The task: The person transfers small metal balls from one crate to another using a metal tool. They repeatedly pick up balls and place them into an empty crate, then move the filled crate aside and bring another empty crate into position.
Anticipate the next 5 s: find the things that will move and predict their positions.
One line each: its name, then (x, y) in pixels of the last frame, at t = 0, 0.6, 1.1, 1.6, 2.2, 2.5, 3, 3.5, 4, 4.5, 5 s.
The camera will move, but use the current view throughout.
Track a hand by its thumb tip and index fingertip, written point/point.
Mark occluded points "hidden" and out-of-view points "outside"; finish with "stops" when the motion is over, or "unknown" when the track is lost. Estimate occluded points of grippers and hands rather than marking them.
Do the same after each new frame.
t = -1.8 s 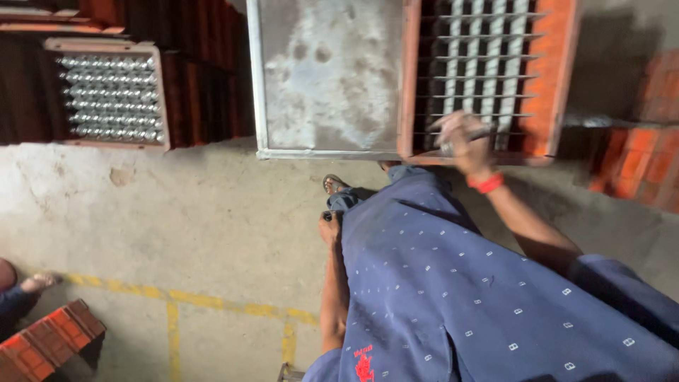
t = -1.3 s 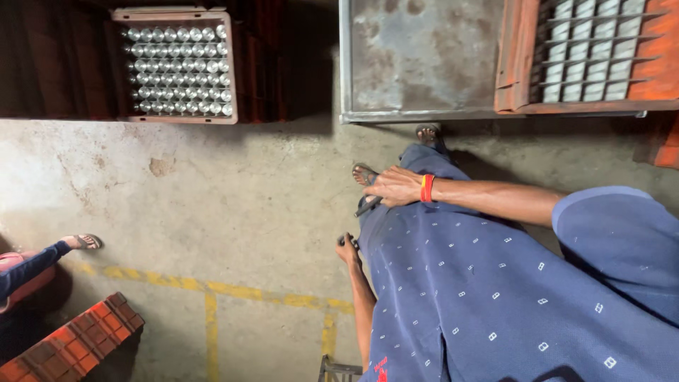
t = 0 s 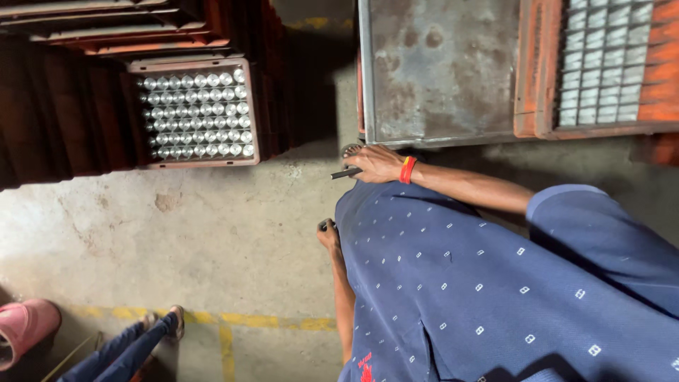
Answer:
orange crate with grid dividers, mostly empty: (610, 58) (610, 58) (610, 58) (618, 16) (602, 75) stops
orange crate full of metal parts: (196, 112) (196, 112) (196, 112) (196, 112) (196, 112) (196, 112) (196, 112) (196, 112) (196, 112) (200, 112) (215, 130)
metal tool with rod handle: (348, 172) (446, 187) (550, 165) (616, 166) (584, 188) (537, 174) (508, 147) (441, 182) (284, 131) (271, 113) (284, 152)
small dark metal piece: (323, 226) (366, 246) (425, 151) (499, 92) (413, 190) (395, 226) (366, 281) (368, 285) (285, 265) (259, 277) (198, 215)
left hand: (327, 205)/(327, 207) (376, 228)/(377, 232) (440, 135)/(424, 131) (531, 68)/(479, 59) (422, 172)/(412, 177) (421, 245)/(424, 251) (364, 259)/(366, 256) (365, 262)/(367, 262) (280, 246)/(285, 244) (260, 256)/(266, 256) (207, 205)/(210, 205)
right hand: (349, 178)/(343, 166) (435, 185)/(437, 178) (542, 150)/(532, 157) (593, 184)/(595, 183) (565, 180)/(562, 176) (539, 178)/(536, 176) (498, 162)/(499, 151) (421, 197)/(453, 191) (262, 130)/(280, 145) (244, 121)/(275, 111) (262, 160)/(283, 157)

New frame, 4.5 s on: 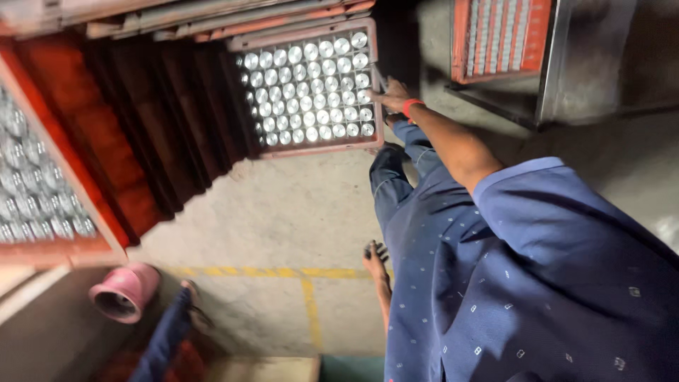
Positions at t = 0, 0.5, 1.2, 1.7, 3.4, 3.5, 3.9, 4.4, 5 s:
orange crate full of metal parts: (308, 90) (315, 105) (320, 127) (365, 150) hidden hidden outside outside outside
metal tool with rod handle: (381, 80) (388, 121) (382, 163) (449, 168) (666, 127) outside outside outside outside
small dark metal piece: (368, 251) (300, 195) hidden hidden hidden hidden hidden hidden hidden
left hand: (366, 231)/(369, 229) (308, 185)/(308, 183) (268, 84)/(267, 89) (288, 133)/(285, 136) unknown
right hand: (355, 94)/(381, 74) (367, 134)/(383, 126) (363, 165)/(375, 163) (434, 178)/(446, 175) (660, 125)/(639, 144) outside outside outside outside

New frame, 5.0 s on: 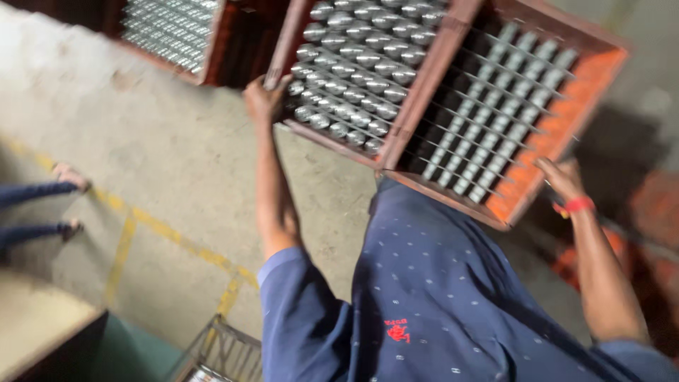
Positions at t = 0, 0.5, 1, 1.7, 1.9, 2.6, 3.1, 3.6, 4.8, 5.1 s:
orange crate with grid dividers, mostly empty: (499, 111) (504, 107) (501, 116) (495, 127) stops
orange crate full of metal parts: (361, 69) (374, 51) (365, 53) (358, 49) stops
metal tool with rod handle: (562, 159) (561, 155) (558, 161) (526, 168) (448, 171) (477, 179) (472, 172) (462, 176) (438, 174) (447, 176)
shiny cylindrical metal part: (373, 146) (373, 146) (373, 146) (373, 146) (373, 146) (373, 147) (415, 159) (446, 192) (409, 164) (409, 164)
left hand: (298, 67)/(271, 67) (298, 65)/(271, 66) (290, 65)/(273, 69) (361, 151)/(374, 138) (361, 158)/(380, 150) (356, 155)/(367, 142) (412, 162)/(401, 158) (441, 203)/(432, 186) (364, 139)/(365, 118) (393, 141)/(386, 136)
right hand: (529, 148)/(537, 155) (532, 145)/(539, 152) (528, 144)/(537, 148) (554, 160)/(532, 161) (465, 151)/(445, 157) (464, 168)/(457, 170) (457, 158)/(457, 153) (446, 164)/(445, 158) (433, 160)/(422, 164) (436, 163)/(433, 159)

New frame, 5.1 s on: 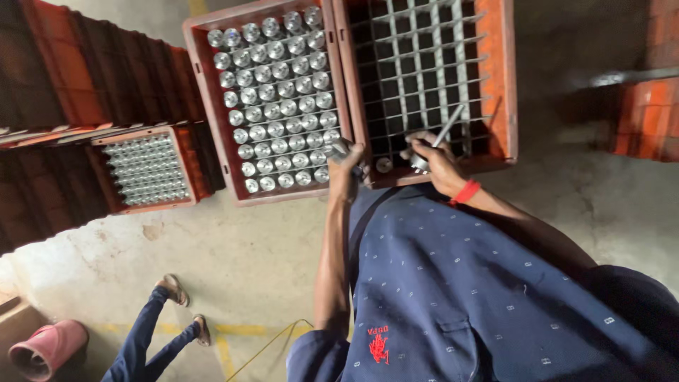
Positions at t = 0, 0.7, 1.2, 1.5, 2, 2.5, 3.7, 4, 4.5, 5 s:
metal tool with rod handle: (433, 146) (441, 139) (456, 145) (435, 154) (433, 151) (441, 147) (441, 155) (427, 144) (443, 149) (480, 139)
shiny cylindrical metal part: (339, 151) (421, 172) (402, 160) stops
shiny cylindrical metal part: (331, 138) (331, 138) (331, 138) (331, 137) (343, 144) (429, 167) hidden hidden hidden (422, 155)
shiny cylindrical metal part: (328, 119) (328, 119) (328, 119) (328, 119) (328, 119) (328, 119) (308, 130) (342, 148) (426, 172) (435, 156)
left hand: (361, 151)/(354, 150) (431, 182)/(413, 168) (369, 174)/(368, 166) (336, 145)/(325, 127) (362, 152)/(357, 149) (434, 180)/(428, 167) (322, 138)/(307, 121) (361, 140)/(361, 147) (439, 182)/(428, 169) (417, 175)/(421, 162)
right hand: (415, 142)/(411, 140) (424, 135)/(420, 130) (449, 130)/(441, 130) (432, 134)/(421, 147) (416, 142)/(412, 138) (421, 143)/(416, 138) (429, 140)/(421, 146) (420, 129)/(408, 129) (429, 141)/(415, 143) (484, 120)/(469, 118)

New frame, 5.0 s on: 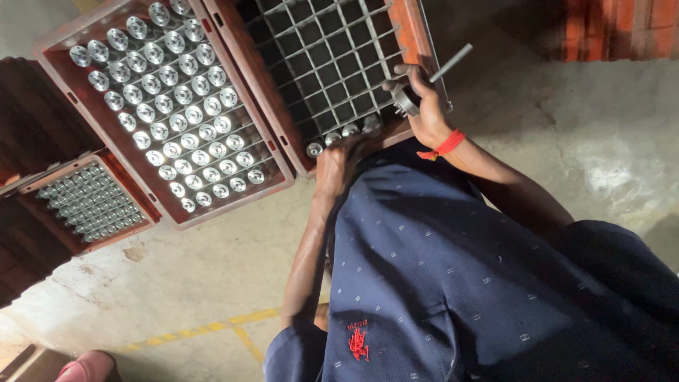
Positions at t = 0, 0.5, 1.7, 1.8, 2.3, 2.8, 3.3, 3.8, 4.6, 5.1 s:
metal tool with rod handle: (416, 92) (394, 106) (393, 109) (407, 96) (433, 91) (378, 121) (371, 111) (384, 103) (452, 81) (394, 122)
shiny cylindrical metal part: (228, 97) (228, 97) (377, 138) (382, 135) (396, 113) stops
shiny cylindrical metal part: (216, 75) (216, 75) (216, 75) (216, 75) (216, 75) (221, 74) (297, 132) (373, 136) (417, 105) (417, 105)
left hand: (360, 147)/(361, 132) (258, 92)/(234, 80) (394, 148)/(383, 129) (395, 145)/(382, 123) (329, 134)/(325, 127) (234, 72)/(212, 55) (318, 122)/(308, 126) (391, 141)/(381, 131) (289, 115)/(278, 106) (229, 48)/(202, 34)
right hand: (415, 70)/(400, 72) (390, 87)/(375, 90) (380, 96)/(368, 107) (398, 77)/(383, 87) (435, 67)/(418, 70) (369, 108)/(362, 123) (352, 107)/(348, 103) (362, 104)/(357, 99) (461, 52)/(443, 63) (386, 107)/(378, 119)

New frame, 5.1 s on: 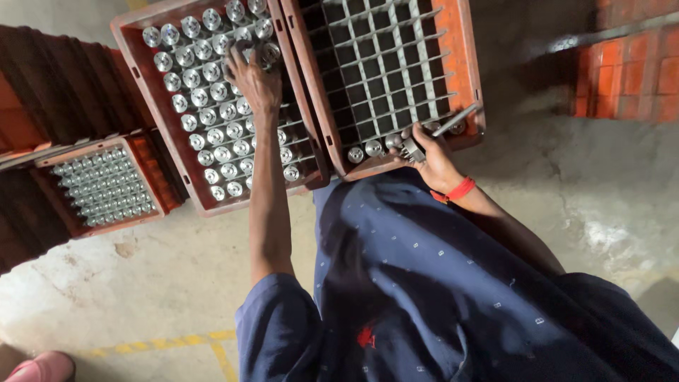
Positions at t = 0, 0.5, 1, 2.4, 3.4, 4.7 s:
metal tool with rod handle: (424, 142) (403, 128) (412, 120) (426, 137) (414, 116) (433, 149)
shiny cylindrical metal part: (268, 53) (352, 141) (399, 152) (351, 137) stops
shiny cylindrical metal part: (263, 29) (263, 29) (263, 29) (261, 35) (387, 153) (368, 131)
shiny cylindrical metal part: (257, 5) (257, 5) (257, 5) (257, 5) hidden (229, 57)
left hand: (282, 54)/(260, 38) (362, 145)/(352, 134) (412, 162)/(396, 147) (265, 37)/(253, 17) (399, 163)/(384, 145) (260, 59)/(242, 55)
right hand: (419, 127)/(409, 138) (384, 120)/(381, 114) (390, 121)/(384, 117) (412, 130)/(410, 125) (398, 110)/(395, 105) (420, 138)/(420, 131)

